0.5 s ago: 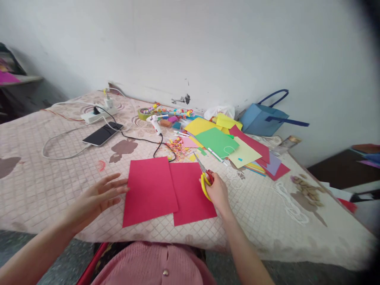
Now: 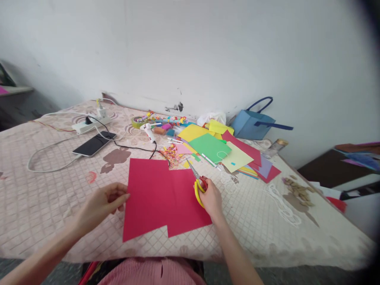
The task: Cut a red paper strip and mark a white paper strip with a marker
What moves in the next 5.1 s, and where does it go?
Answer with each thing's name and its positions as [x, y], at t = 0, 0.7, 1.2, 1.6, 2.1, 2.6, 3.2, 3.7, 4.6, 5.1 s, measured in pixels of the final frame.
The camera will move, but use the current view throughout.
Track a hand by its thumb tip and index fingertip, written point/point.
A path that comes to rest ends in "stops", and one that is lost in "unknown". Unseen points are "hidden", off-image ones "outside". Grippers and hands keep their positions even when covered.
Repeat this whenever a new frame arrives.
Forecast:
scissors with yellow and red handles: [198, 181] [197, 183] [197, 182] [205, 162] [211, 150] stops
large red paper sheet: [148, 195] [188, 124] [203, 141] stops
medium red paper rectangle: [187, 200] [187, 200] [187, 200] [187, 200] [187, 200] [187, 200] [185, 186] [181, 171] [168, 179] [163, 190]
left hand: [133, 197]/[129, 195] [192, 115]/[189, 113] [205, 118]/[202, 115] [191, 158]/[196, 157] [174, 189]/[181, 189] [171, 186]/[177, 184] [157, 158]/[157, 151] [177, 157]/[174, 157] [170, 164]/[171, 163] [169, 168]/[174, 166]
right hand: [198, 185]/[200, 183] [198, 186]/[199, 182] [195, 189]/[197, 182] [204, 169]/[206, 162] [198, 157]/[198, 158] [189, 175]/[190, 168] [199, 158]/[200, 160] [203, 150]/[195, 150] [206, 150]/[204, 152] [210, 148]/[211, 147]

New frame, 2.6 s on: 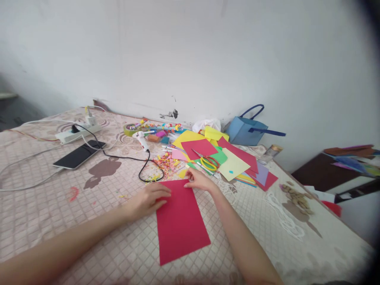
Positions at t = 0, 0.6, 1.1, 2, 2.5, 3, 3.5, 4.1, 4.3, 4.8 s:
scissors with yellow and red handles: [204, 160] [204, 160] [204, 160] [204, 160] [205, 159] [217, 158] [201, 172] [203, 192] [201, 200] [198, 201]
medium red paper rectangle: [180, 218] [180, 202] [175, 185] [161, 195] [154, 208] [155, 207] [161, 201] [143, 185] stops
left hand: [164, 200]/[172, 198] [149, 170]/[150, 161] [171, 168]/[168, 168] [163, 176]/[165, 175] [162, 181]/[168, 177] [162, 181]/[169, 176] [160, 191]/[169, 183] [144, 172]/[154, 162] stops
right hand: [185, 186]/[186, 178] [195, 168]/[196, 170] [199, 159]/[191, 160] [202, 159]/[200, 160] [206, 155]/[207, 154] [207, 157]/[209, 162] [190, 175]/[196, 174] [197, 193]/[193, 197] [194, 203]/[192, 208] [192, 205]/[192, 211]

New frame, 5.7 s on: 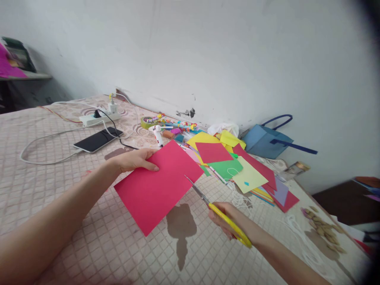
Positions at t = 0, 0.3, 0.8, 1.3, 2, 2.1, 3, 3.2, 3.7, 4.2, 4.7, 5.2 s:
scissors with yellow and red handles: [216, 210] [216, 211] [212, 208] [210, 208] [210, 209] [211, 209] [219, 214] [232, 220] [220, 212] [219, 212] [213, 209] [209, 207]
medium red paper rectangle: [160, 183] [160, 184] [162, 189] [162, 189] [160, 192] [161, 192] [156, 188] [157, 189] [156, 196] [156, 198] [162, 200] [162, 196]
left hand: [160, 171]/[172, 159] [161, 172]/[172, 160] [162, 176]/[174, 165] [162, 176]/[173, 165] [163, 178]/[175, 167] [162, 178]/[175, 167] [160, 173]/[171, 164] [160, 173]/[170, 164] [162, 180]/[176, 168] [163, 178]/[176, 167] [167, 184]/[180, 174] [166, 183]/[179, 173]
right hand: [205, 217]/[216, 223] [205, 219]/[214, 224] [203, 213]/[208, 222] [200, 212]/[210, 222] [204, 212]/[203, 223] [204, 212]/[202, 223] [214, 219]/[210, 228] [225, 224]/[221, 231] [215, 218]/[215, 227] [213, 216]/[211, 226] [209, 211]/[205, 222] [202, 211]/[201, 222]

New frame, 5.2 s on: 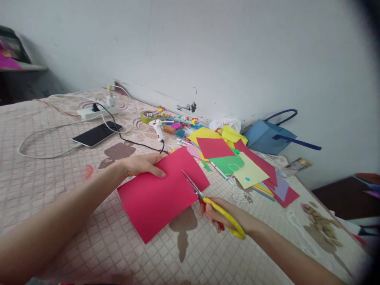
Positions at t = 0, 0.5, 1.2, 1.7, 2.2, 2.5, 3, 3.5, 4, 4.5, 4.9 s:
scissors with yellow and red handles: [210, 203] [211, 202] [209, 203] [206, 203] [208, 204] [206, 203] [201, 202] [203, 203] [200, 199] [198, 199] [196, 198]
medium red paper rectangle: [163, 191] [160, 198] [162, 194] [161, 192] [161, 195] [162, 199] [160, 196] [161, 200] [161, 210] stops
left hand: [167, 179]/[180, 169] [166, 177]/[180, 167] [166, 178]/[180, 169] [166, 177]/[179, 170] [167, 180]/[178, 173] [168, 183]/[180, 177] [167, 183]/[180, 175] [169, 184]/[176, 184] [171, 188]/[179, 187] [171, 188]/[177, 190] [170, 191]/[179, 192]
right hand: [203, 206]/[202, 216] [208, 202]/[198, 216] [204, 204]/[201, 217] [195, 209]/[204, 216] [201, 205]/[204, 220] [201, 205]/[201, 219] [194, 204]/[202, 217] [197, 204]/[203, 218] [192, 200]/[198, 212] [191, 200]/[197, 212] [189, 197]/[194, 210]

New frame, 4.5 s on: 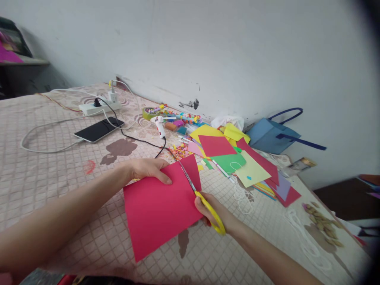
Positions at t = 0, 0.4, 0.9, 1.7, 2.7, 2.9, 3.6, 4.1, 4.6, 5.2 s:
scissors with yellow and red handles: [201, 197] [199, 195] [206, 186] [242, 157] [237, 162] stops
medium red paper rectangle: [163, 205] [163, 207] [162, 199] [228, 148] stops
red paper strip: hidden hidden [191, 175] [191, 175] [187, 176] [188, 175] [192, 182] [188, 194] [189, 207] [189, 207]
left hand: [172, 185]/[179, 187] [172, 188]/[180, 189] [172, 182]/[178, 182] [175, 160]/[173, 157] [174, 158]/[173, 157] [173, 161]/[175, 157] [190, 187]/[185, 196] [190, 194]/[181, 205] [188, 185]/[184, 184] [193, 186]/[186, 191]
right hand: [193, 197]/[198, 210] [191, 194]/[195, 208] [196, 189]/[196, 191] [240, 154]/[242, 154] [187, 184]/[194, 178] [190, 179]/[195, 177] [200, 171]/[199, 176] [195, 177]/[197, 178] [203, 170]/[201, 182] [194, 178]/[192, 186]

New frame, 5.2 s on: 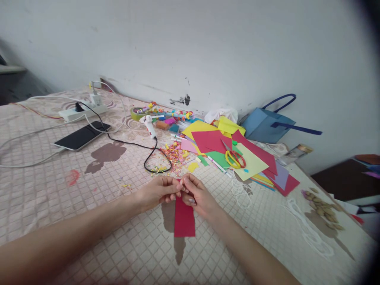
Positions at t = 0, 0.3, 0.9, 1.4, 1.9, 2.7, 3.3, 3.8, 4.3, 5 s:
white marker pen: [216, 164] [216, 164] [216, 164] [216, 164] [216, 164] [232, 141] [213, 166] [213, 166] [213, 166] [210, 170]
left hand: [184, 187]/[179, 192] [184, 185]/[181, 191] [183, 184]/[180, 188] [184, 193]/[175, 191] [182, 214]/[186, 215] [179, 211]/[186, 213] [174, 148]/[175, 150] [170, 142]/[170, 138] [169, 135]/[169, 134] [188, 159]/[185, 165]
right hand: [185, 179]/[184, 186] [184, 178]/[185, 184] [183, 180]/[181, 185] [209, 165]/[212, 176] [218, 149]/[217, 152] [238, 135]/[239, 132] [209, 164]/[207, 171] [207, 166]/[206, 171] [207, 166]/[206, 172] [202, 170]/[202, 175]

